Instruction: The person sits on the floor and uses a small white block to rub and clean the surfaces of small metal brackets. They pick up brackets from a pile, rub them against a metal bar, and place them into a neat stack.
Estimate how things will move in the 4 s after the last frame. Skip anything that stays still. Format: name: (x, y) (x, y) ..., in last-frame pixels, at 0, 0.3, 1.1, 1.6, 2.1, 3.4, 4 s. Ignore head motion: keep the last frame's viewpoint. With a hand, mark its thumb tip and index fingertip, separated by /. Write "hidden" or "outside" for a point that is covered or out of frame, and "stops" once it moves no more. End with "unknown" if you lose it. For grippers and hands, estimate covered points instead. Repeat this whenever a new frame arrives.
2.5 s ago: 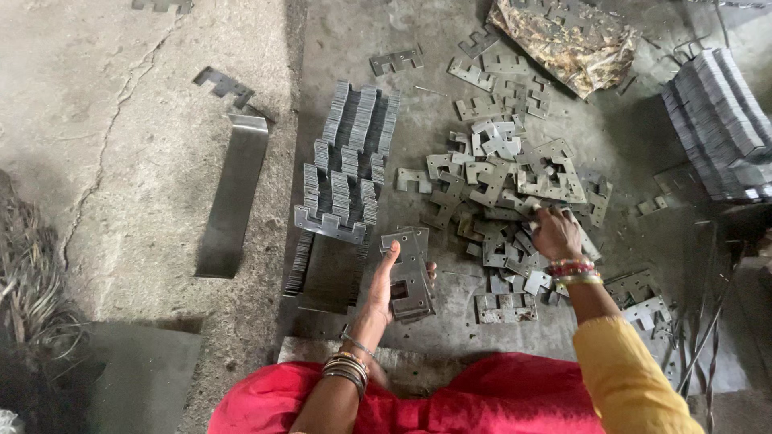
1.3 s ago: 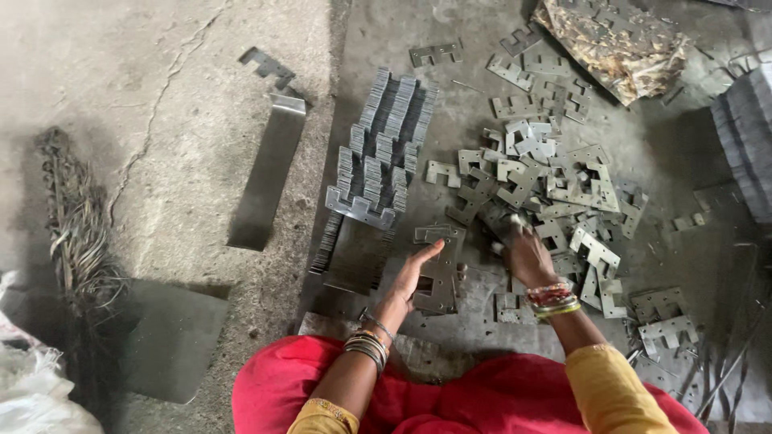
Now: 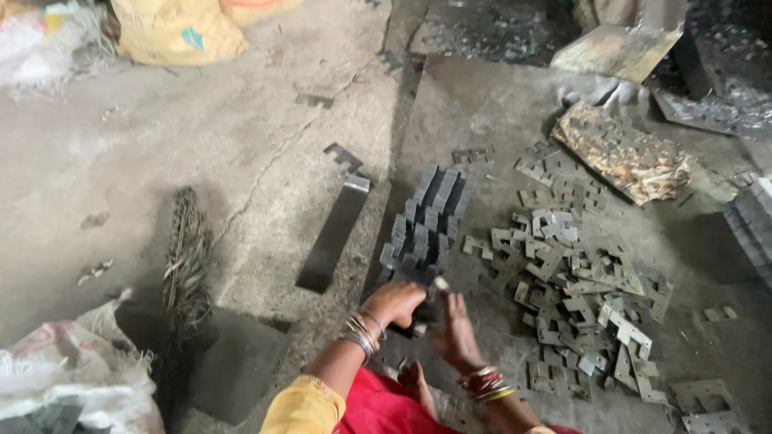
first bunch of notched metal brackets: (420, 316) (423, 313) (409, 291) (409, 288) (406, 285) (418, 263) (413, 264)
left hand: (412, 313)/(422, 302) (408, 312)/(414, 303) (388, 306)/(394, 265) (396, 291)/(401, 263) (387, 289)/(391, 256) (387, 229)/(379, 222) (405, 194)/(412, 195)
right hand: (427, 327)/(448, 282) (419, 330)/(434, 297) (419, 304)/(435, 275) (411, 300)/(432, 272) (408, 303)/(430, 273) (422, 284)/(466, 257) (447, 230)/(466, 222)

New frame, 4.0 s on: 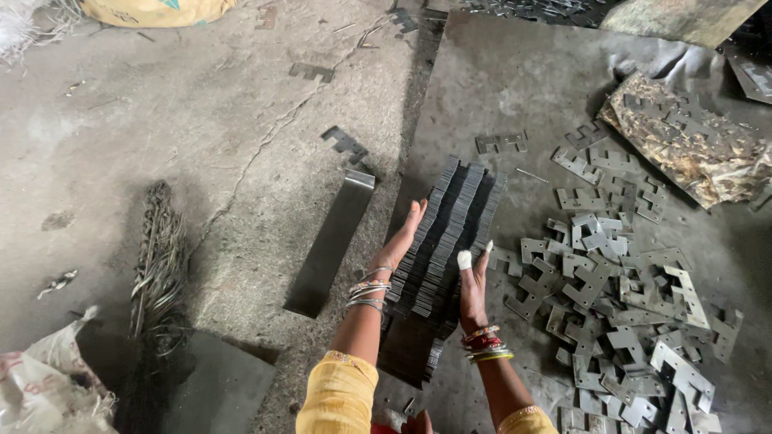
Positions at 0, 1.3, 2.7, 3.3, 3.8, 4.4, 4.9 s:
second bunch of notched metal brackets: hidden hidden (518, 390) (535, 397) (540, 385) (525, 377) (516, 367)
long row of stacked metal brackets: (448, 231) (458, 255) stops
left hand: (416, 211)/(424, 208) (545, 395)/(541, 382) (540, 400)/(529, 391) (556, 376)/(554, 390) (540, 363)/(537, 359) (536, 374)/(531, 350) (502, 338)/(502, 338)
right hand: (466, 257)/(489, 244) (734, 426)/(750, 420) (708, 371)/(704, 353) (699, 421)/(673, 390) (630, 347)/(642, 309) (636, 348)/(636, 338) (587, 350)/(601, 342)

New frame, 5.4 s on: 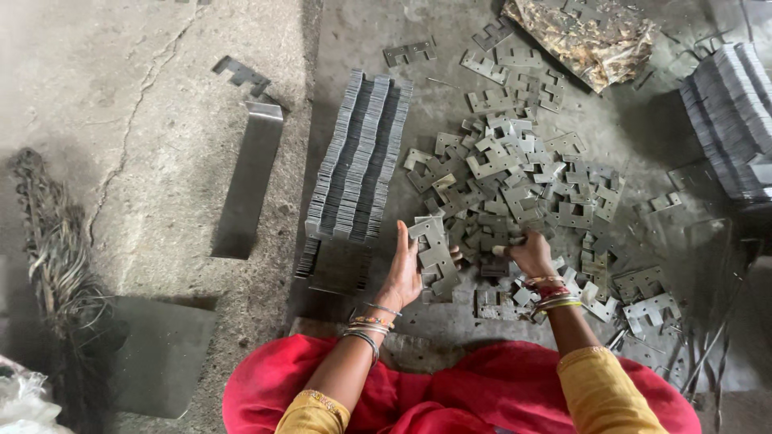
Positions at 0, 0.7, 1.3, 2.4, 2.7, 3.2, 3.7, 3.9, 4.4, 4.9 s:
left hand: (397, 226)/(437, 231) (425, 229)/(449, 240) (428, 235)/(440, 240) (440, 250)/(435, 237) (440, 246)/(442, 246) (427, 235)/(446, 247) (405, 228)/(442, 242) (396, 229)/(441, 243) (406, 228)/(439, 241) (394, 227)/(423, 237)
right hand: (501, 248)/(517, 240) (496, 268)/(509, 252) (500, 244)/(501, 219) (504, 234)/(511, 232) (514, 246)/(514, 242) (487, 281)/(494, 256) (503, 267)/(527, 253) (504, 266)/(519, 259) (471, 269)/(465, 246) (487, 247)/(479, 229)

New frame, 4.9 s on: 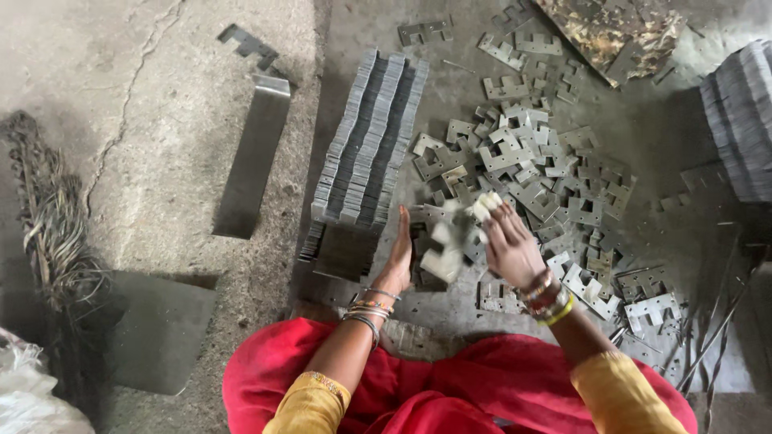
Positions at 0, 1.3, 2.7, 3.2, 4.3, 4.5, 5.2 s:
left hand: (400, 209)/(428, 221) (410, 211)/(430, 218) (414, 213)/(440, 226) (429, 229)/(435, 224) (394, 218)/(413, 211) (394, 213)/(440, 217) (405, 210)/(439, 230)
right hand: (494, 236)/(488, 216) (506, 227)/(495, 216) (513, 252)/(530, 229) (507, 230)/(502, 222) (428, 241)/(449, 224) (430, 241)/(451, 227) (466, 246)/(473, 236)

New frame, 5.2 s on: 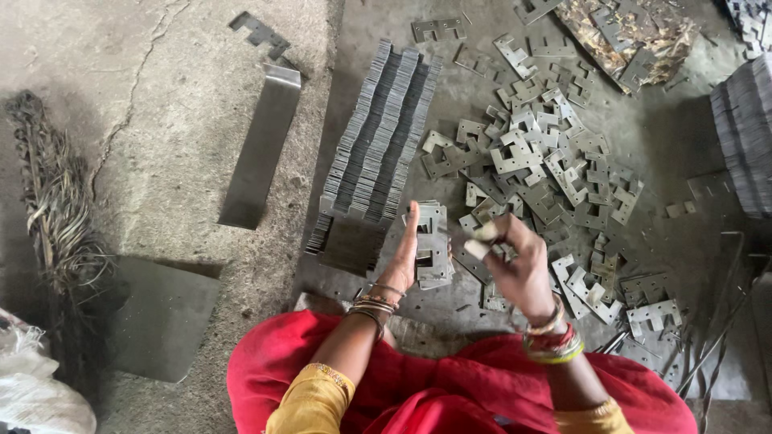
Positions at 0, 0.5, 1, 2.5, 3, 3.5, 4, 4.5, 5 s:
single E-shaped metal bracket: hidden (487, 217) (608, 156) (667, 162) stops
left hand: (410, 207)/(442, 229) (417, 214)/(444, 229) (422, 212)/(421, 213) (428, 224)/(448, 229) (419, 214)/(448, 235) (436, 224)/(453, 231) (438, 226)/(452, 236) (436, 223)/(451, 233) (437, 225)/(454, 239)
right hand: (473, 246)/(480, 237) (496, 238)/(499, 221) (486, 254)/(489, 236) (522, 231)/(521, 213) (535, 224)/(534, 209) (528, 237)/(535, 233) (502, 256)/(509, 249) (509, 252)/(510, 233) (539, 240)/(545, 230)

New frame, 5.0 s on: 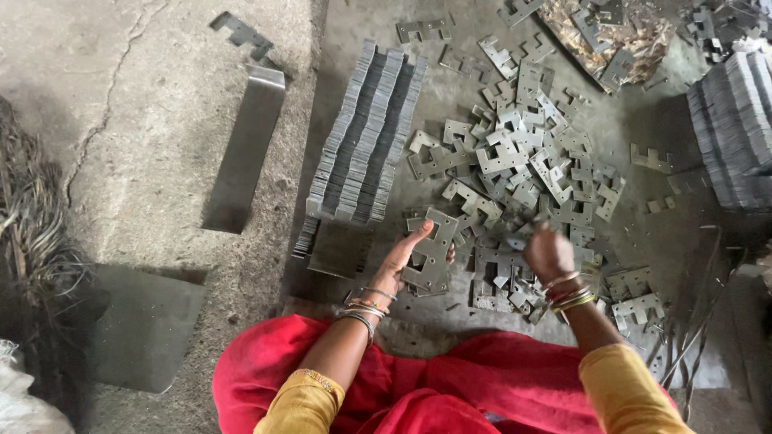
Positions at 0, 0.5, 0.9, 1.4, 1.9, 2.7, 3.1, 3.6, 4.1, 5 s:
second bunch of notched metal brackets: (432, 252) (436, 255) (428, 250) (432, 245) (456, 283) (434, 278) (430, 279) (426, 279) (453, 285) (364, 219)
left hand: (427, 224)/(445, 238) (427, 229)/(432, 233) (422, 225)/(433, 226) (429, 229)/(442, 226) (431, 289)/(433, 270) (442, 298)/(420, 242) (406, 234)/(412, 220) (432, 254)/(419, 221) (347, 236)/(316, 160) (313, 163)/(314, 161)
right hand: (530, 237)/(536, 227) (509, 269)/(499, 243) (517, 251)/(516, 231) (468, 270)/(458, 261) (448, 301)/(484, 247) (439, 299)/(446, 264) (440, 299)/(463, 254) (433, 294)/(443, 264) (442, 266)/(443, 270) (358, 247)/(401, 191)

